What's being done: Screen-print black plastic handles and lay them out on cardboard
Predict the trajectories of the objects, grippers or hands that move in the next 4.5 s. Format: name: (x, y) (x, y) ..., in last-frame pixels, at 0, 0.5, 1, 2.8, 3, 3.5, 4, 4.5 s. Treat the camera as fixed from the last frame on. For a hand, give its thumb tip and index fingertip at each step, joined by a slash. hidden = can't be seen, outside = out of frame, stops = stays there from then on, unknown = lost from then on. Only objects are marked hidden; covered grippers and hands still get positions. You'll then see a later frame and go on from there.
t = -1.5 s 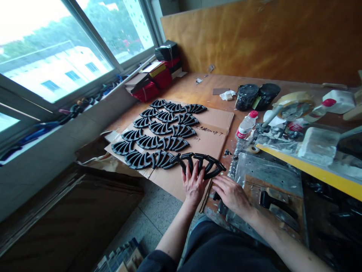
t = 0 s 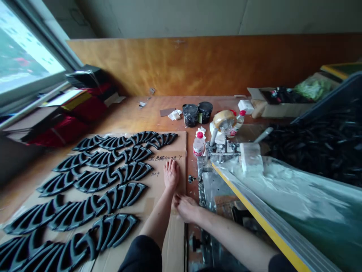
screen-printing frame with yellow edge: (288, 200) (288, 200) (274, 215) outside outside outside outside (277, 235)
black plastic handle: (246, 215) (247, 217) hidden (252, 220) (251, 221) (239, 231) (224, 243) (202, 261)
black plastic handle: hidden hidden hidden hidden hidden (316, 216) (288, 246) hidden
left hand: (177, 167)/(175, 161) (182, 201)/(181, 195) (245, 234)/(240, 218) (247, 217)/(241, 197) (258, 227)/(251, 215) unknown

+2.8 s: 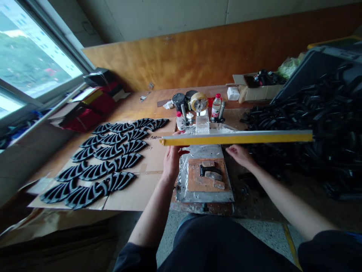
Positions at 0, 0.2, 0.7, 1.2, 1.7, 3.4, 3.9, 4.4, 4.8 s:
screen-printing frame with yellow edge: (223, 136) (221, 131) (221, 131) (221, 131) (216, 170) (225, 139) (219, 137) (219, 137) (222, 135)
black plastic handle: (210, 170) (208, 170) (196, 172) (180, 173) (160, 176) stops
black plastic handle: hidden hidden (250, 162) (212, 168) hidden (208, 167) (190, 167) (154, 178) (153, 177)
black plastic handle: hidden hidden hidden hidden hidden hidden hidden (246, 158) (206, 169)
left hand: (173, 140)/(181, 138) (191, 155)/(197, 157) unknown
right hand: (226, 149)/(229, 152) (212, 170)/(215, 170) (250, 173)/(244, 172) (217, 170)/(210, 167) (236, 146)/(234, 145) unknown

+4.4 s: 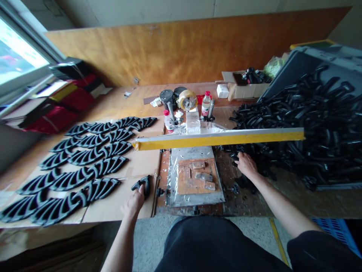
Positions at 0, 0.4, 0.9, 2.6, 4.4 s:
screen-printing frame with yellow edge: (209, 136) (212, 135) (205, 172) (216, 138) (208, 169)
black plastic handle: (235, 157) (196, 172) hidden (133, 191) (133, 191)
left hand: (144, 185)/(142, 194) (155, 140)/(165, 142) (174, 175)/(174, 168) (155, 139)/(167, 136) (167, 166)/(174, 163)
right hand: (236, 162)/(236, 158) (200, 174)/(192, 172) unknown

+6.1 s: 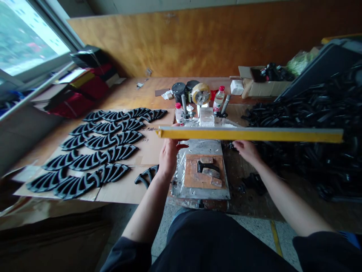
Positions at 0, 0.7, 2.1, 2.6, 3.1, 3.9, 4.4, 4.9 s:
screen-printing frame with yellow edge: (229, 131) (214, 134) (226, 126) (224, 149) (216, 166) (211, 167) (211, 168) (234, 129)
ink-covered squeegee block: (206, 118) (206, 118) (206, 118) (206, 118) (206, 118) (210, 169) (204, 149) (203, 116)
black plastic handle: (208, 167) (139, 180) (138, 184) stops
black plastic handle: hidden (257, 179) (205, 167) (203, 168) hidden hidden hidden (208, 166)
left hand: (168, 132)/(180, 130) (148, 178)/(150, 181) (173, 126)/(183, 130) (170, 137)/(182, 137) (179, 158)/(185, 157) (187, 170)/(184, 164) (187, 169)/(183, 162) (172, 128)/(181, 127)
right hand: (232, 143)/(233, 145) (267, 176)/(255, 170) (210, 168)/(204, 167) (204, 174)/(199, 166) (241, 146)/(236, 143) (213, 172)/(209, 175) (202, 155)/(198, 147) (226, 147)/(228, 150)

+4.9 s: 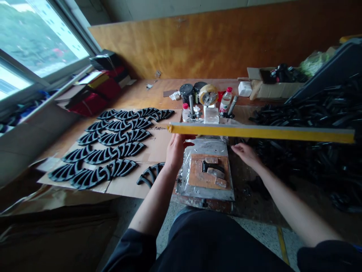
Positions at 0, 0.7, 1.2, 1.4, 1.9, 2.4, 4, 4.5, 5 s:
screen-printing frame with yellow edge: (240, 131) (235, 126) stops
black plastic handle: (161, 165) (161, 165) (157, 166) (157, 165) (158, 164) (163, 128) (168, 125) stops
black plastic handle: (156, 169) (156, 169) (149, 167) (149, 167) (150, 165) (157, 127) (163, 125) stops
black plastic handle: (150, 175) (150, 175) (143, 171) (143, 170) (143, 168) (151, 127) (159, 126) stops
black plastic handle: (144, 180) (144, 180) (136, 177) (135, 175) (133, 174) (144, 129) (155, 127) stops
black plastic handle: (213, 166) (163, 181) (164, 165) (163, 164) (164, 164) (167, 127) (172, 124) stops
black plastic handle: hidden hidden hidden hidden hidden hidden (258, 172) (251, 163) (213, 168)
left hand: (180, 127)/(188, 126) (155, 176)/(159, 182) (143, 178)/(144, 182) (143, 176)/(142, 178) (158, 174)/(154, 168) (164, 134)/(161, 131) (169, 163)/(165, 160) (165, 166)/(164, 164) (166, 163)/(167, 162)
right hand: (232, 148)/(233, 151) (164, 183)/(164, 179) (156, 180)/(158, 175) (157, 181)/(158, 177) (159, 181)/(162, 182) (159, 184)/(161, 180) (256, 173)/(259, 164) (247, 169)/(251, 151) (215, 166)/(221, 167)

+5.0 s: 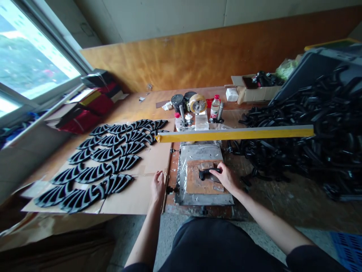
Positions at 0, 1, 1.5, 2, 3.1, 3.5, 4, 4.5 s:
screen-printing frame with yellow edge: (223, 133) (215, 170) (211, 172) (211, 172) (218, 134) (218, 134) (218, 134) (214, 170)
ink-covered squeegee block: (201, 122) (201, 122) (203, 161) (204, 179) (200, 124) stops
black plastic handle: (209, 173) hidden hidden hidden (191, 179) (181, 181) (168, 183) (155, 185)
black plastic handle: hidden hidden hidden hidden hidden (256, 174) (205, 175) hidden
left hand: (162, 173)/(163, 172) (180, 167)/(184, 164) (188, 177)/(186, 171) (188, 177)/(185, 171) (200, 176)/(206, 181) unknown
right hand: (210, 171)/(217, 171) (236, 152)/(234, 151) (208, 165)/(206, 167) (212, 177)/(206, 179) (204, 180)/(203, 181) (264, 177)/(259, 172) (208, 175)/(210, 173) (236, 150)/(232, 149)

